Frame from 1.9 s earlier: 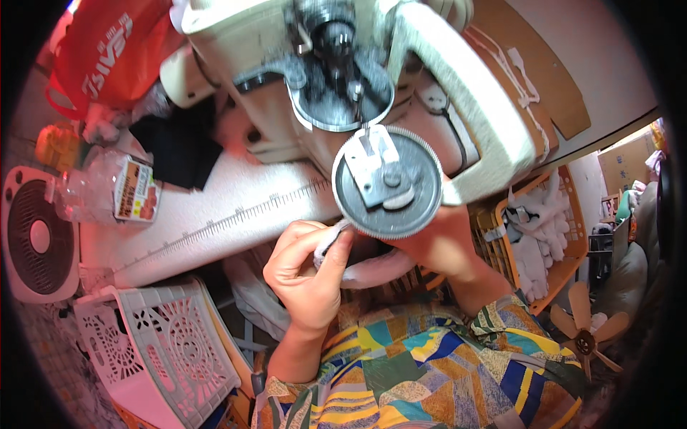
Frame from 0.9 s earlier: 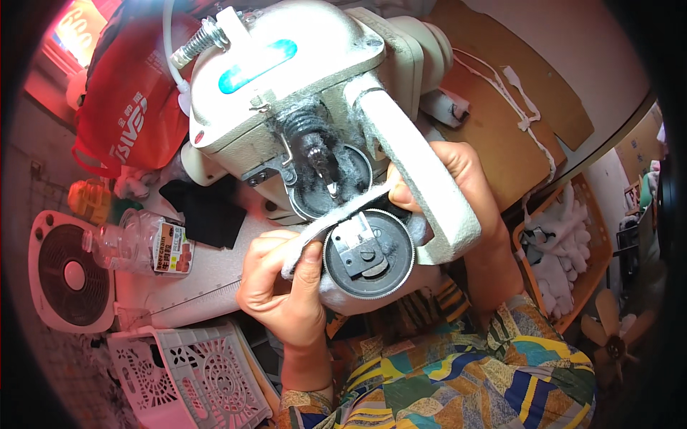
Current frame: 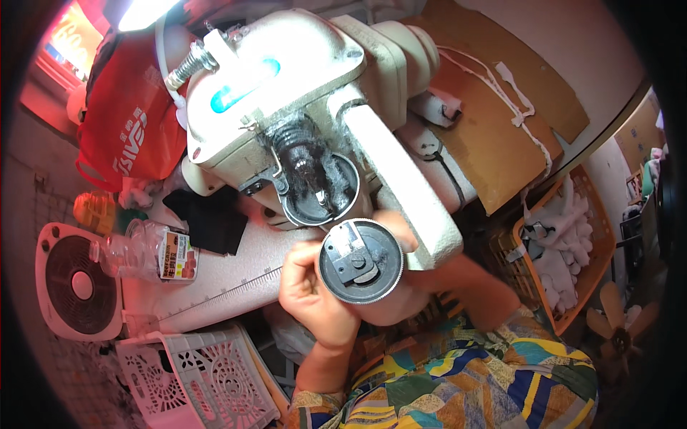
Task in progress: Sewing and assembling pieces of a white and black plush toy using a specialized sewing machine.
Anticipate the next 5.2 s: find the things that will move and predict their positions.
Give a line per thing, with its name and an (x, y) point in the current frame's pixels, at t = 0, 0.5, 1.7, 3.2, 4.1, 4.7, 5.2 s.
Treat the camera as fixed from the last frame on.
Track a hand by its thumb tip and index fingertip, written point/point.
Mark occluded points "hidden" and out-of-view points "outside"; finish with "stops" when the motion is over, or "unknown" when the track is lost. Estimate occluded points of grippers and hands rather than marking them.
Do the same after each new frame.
white fleece glove with black inner layer: (389, 304) (598, 251) (580, 202) (288, 329) (262, 309) (252, 305) (249, 304)
left hand: (331, 253)/(336, 250) (350, 289)/(343, 275) (455, 330)/(462, 272) (269, 334)/(256, 310) (305, 354)/(247, 355) (297, 361)/(294, 360) (280, 356)/(268, 354)
right hand: (369, 268)/(353, 242) (646, 256)/(644, 245) (598, 235)/(600, 177) (280, 318)/(282, 256) (332, 323)/(290, 309) (301, 339)/(302, 330) (293, 341)/(265, 327)

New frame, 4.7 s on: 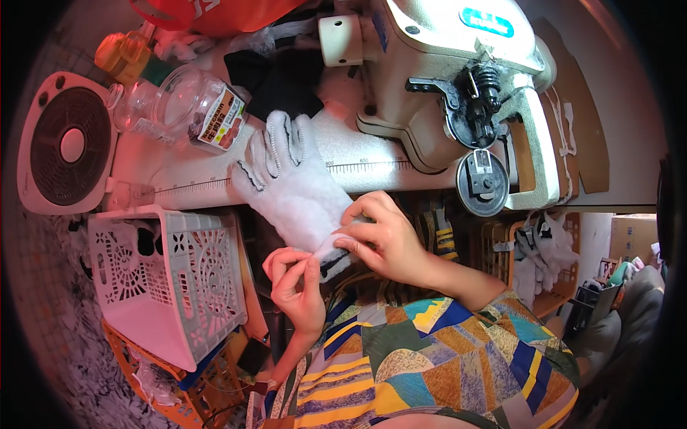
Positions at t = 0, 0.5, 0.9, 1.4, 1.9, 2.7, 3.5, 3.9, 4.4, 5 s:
white fleece glove with black inner layer: (295, 193) (292, 191) (295, 220) (302, 184) (322, 244) (311, 218) (330, 230) (328, 240) (317, 234) (324, 236)
left hand: (318, 265)/(315, 263) (299, 256)/(291, 251) (341, 273)/(321, 271) (278, 224)/(259, 215) (271, 242)/(297, 219) (337, 225)/(303, 239) (317, 217)/(300, 198) (323, 252)/(312, 243) (346, 255)/(320, 239) (309, 221)/(295, 204)
right hand: (342, 243)/(345, 233) (329, 243)/(311, 221) (323, 198)/(327, 191) (333, 192)/(332, 170) (348, 225)/(318, 201) (330, 232)/(337, 220) (344, 254)/(310, 199) (335, 241)/(321, 183) (333, 246)/(313, 225) (332, 264)/(303, 206)

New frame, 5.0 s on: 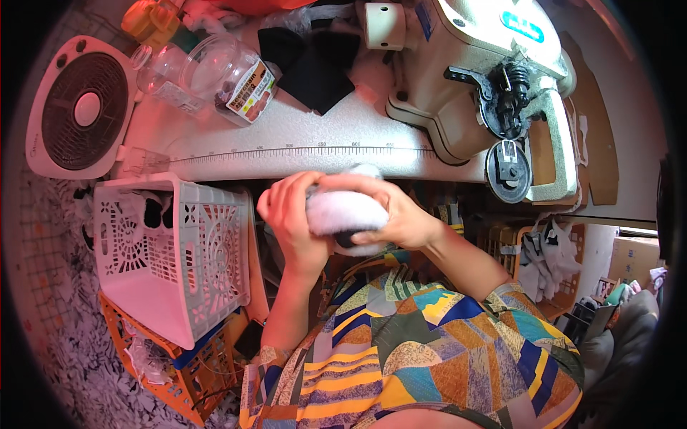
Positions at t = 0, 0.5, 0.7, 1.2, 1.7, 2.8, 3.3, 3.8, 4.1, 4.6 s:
white fleece glove with black inner layer: (347, 214) (358, 218) (352, 220) (349, 215) (358, 214) (365, 219) (341, 207) (369, 194) (359, 206) (355, 219)
left hand: (331, 200)/(319, 180) (372, 245)/(360, 233) (365, 237)/(342, 224) (332, 199)/(300, 173) (369, 235)/(366, 230) (345, 202)/(345, 186) (332, 225)/(331, 208) (371, 247)/(373, 231) (329, 212)/(326, 201) (333, 209)/(327, 193)
right hand: (355, 242)/(327, 183) (363, 193)/(366, 168) (360, 229)/(343, 202) (357, 240)/(336, 177) (362, 192)/(371, 162) (378, 227)/(337, 162) (355, 220)/(341, 179) (366, 199)/(387, 193) (358, 217)/(346, 169) (367, 234)/(327, 145)

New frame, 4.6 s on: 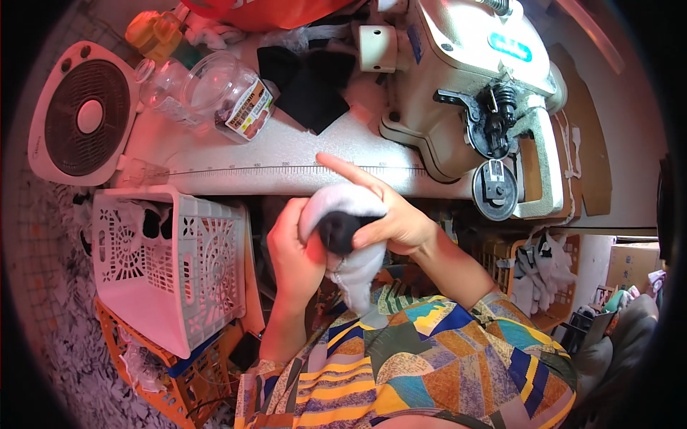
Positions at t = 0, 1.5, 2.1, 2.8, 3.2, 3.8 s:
white fleece glove with black inner layer: (347, 236) (358, 215) (365, 238) (370, 234) (384, 229) (366, 271)
left hand: (327, 226)/(321, 210) (366, 258)/(361, 249) (356, 218)/(348, 206) (350, 211)/(353, 197) (388, 256)/(373, 248) (343, 269)/(333, 262)
right hand: (358, 250)/(321, 164) (347, 203)/(360, 191) (374, 238)/(360, 146) (375, 235)/(376, 142) (377, 212)/(412, 179) (375, 240)/(375, 227)

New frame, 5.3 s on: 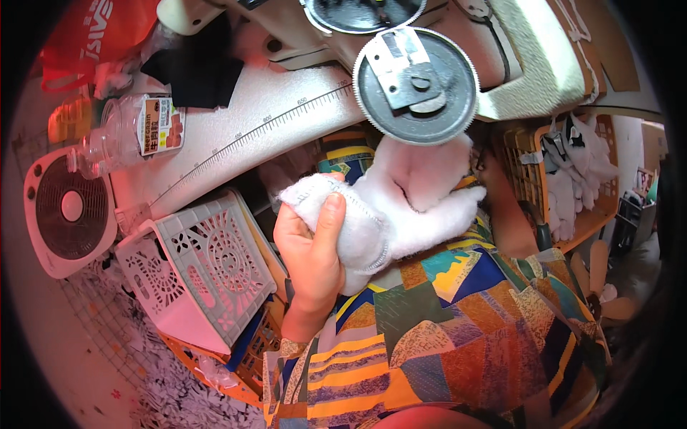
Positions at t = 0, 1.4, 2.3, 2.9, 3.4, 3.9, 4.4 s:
white fleece glove with black inner layer: (386, 209) (365, 210) (365, 208) (365, 206) (365, 207) (363, 209) (364, 214)
red-handled thread snips: hidden (403, 226) (398, 232) (400, 236) (398, 239) (407, 236) (425, 230)
left hand: (334, 197)/(327, 179) (347, 242)/(347, 231) (347, 246)/(345, 238) (337, 244)/(343, 245) (341, 249)/(342, 245) (327, 246)/(334, 247) (333, 247)/(339, 246)
right hand: (480, 141)/(474, 141) (394, 255)/(391, 199) (395, 248)/(394, 205) (399, 250)/(398, 213) (396, 256)/(393, 214) (401, 247)/(405, 206) (402, 273)/(420, 196)

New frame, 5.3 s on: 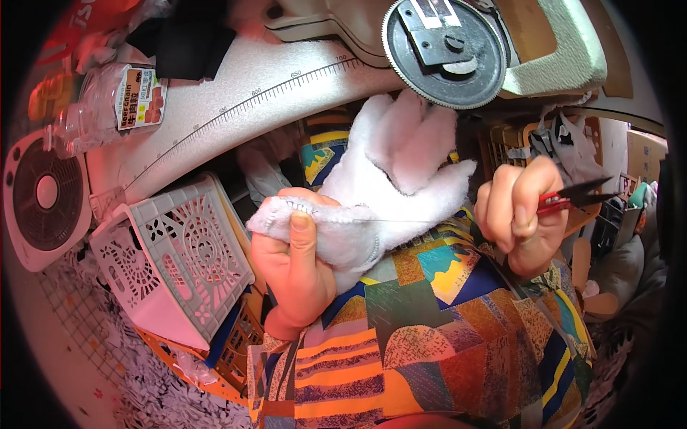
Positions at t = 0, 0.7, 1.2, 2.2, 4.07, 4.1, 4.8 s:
white fleece glove with black inner layer: (367, 193) (355, 191) (353, 184) (407, 188) (374, 112) (372, 112) (369, 100)
red-handled thread snips: (560, 199) (615, 173) (394, 227) hidden hidden hidden hidden
left hand: (297, 214)/(313, 218) (246, 214)/(273, 201) (259, 237)/(292, 217) (376, 157)/(361, 147) (356, 51)/(345, 45) stops
right hand: (537, 229)/(518, 214) (610, 158)/(595, 146) (394, 229)/(386, 248) (435, 162)/(442, 141) (431, 41)/(427, 33) (432, 42)/(429, 32) (439, 36)/(430, 14)

